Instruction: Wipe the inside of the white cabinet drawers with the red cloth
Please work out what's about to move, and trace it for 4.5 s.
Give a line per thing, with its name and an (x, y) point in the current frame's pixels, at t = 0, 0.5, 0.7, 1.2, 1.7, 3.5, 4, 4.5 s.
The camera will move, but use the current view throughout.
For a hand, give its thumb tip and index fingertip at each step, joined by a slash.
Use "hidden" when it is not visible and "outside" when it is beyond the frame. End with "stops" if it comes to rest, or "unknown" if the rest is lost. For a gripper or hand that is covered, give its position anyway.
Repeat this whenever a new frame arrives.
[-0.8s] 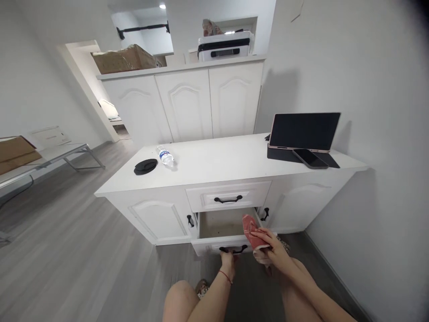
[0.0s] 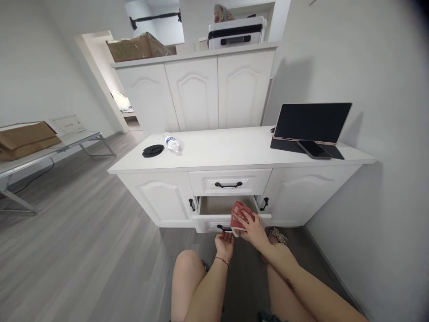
red patterned cloth: (240, 217) (197, 218) (195, 217) (231, 214) (255, 216) hidden (284, 217) (279, 216)
white drawer with black handle: (227, 224) (228, 223) (228, 222) (229, 221) (230, 222) (230, 220) (232, 219) (230, 211)
right hand: (244, 227)/(234, 215) (198, 224)/(192, 217) (193, 226)/(188, 216) (236, 220)/(224, 212) (256, 225)/(251, 217) unknown

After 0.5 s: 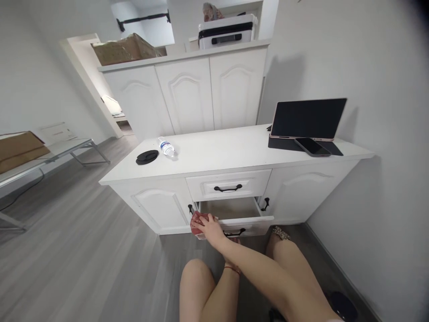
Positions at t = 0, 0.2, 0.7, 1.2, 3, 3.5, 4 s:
red patterned cloth: (198, 224) (196, 224) (233, 218) (258, 218) hidden (288, 218) (282, 217)
white drawer with black handle: (230, 227) (231, 227) (232, 226) (233, 227) (232, 224) (234, 223) (232, 215)
right hand: (200, 232)/(192, 224) (195, 234)/(189, 224) (239, 224)/(226, 217) (260, 227)/(254, 220) unknown

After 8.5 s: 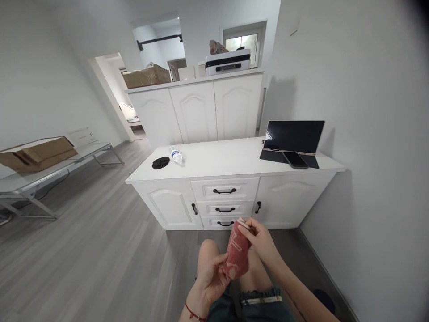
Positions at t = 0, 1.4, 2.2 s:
red patterned cloth: (238, 250) (253, 247) hidden
right hand: (239, 223)/(249, 232) (262, 237)/(257, 234) unknown

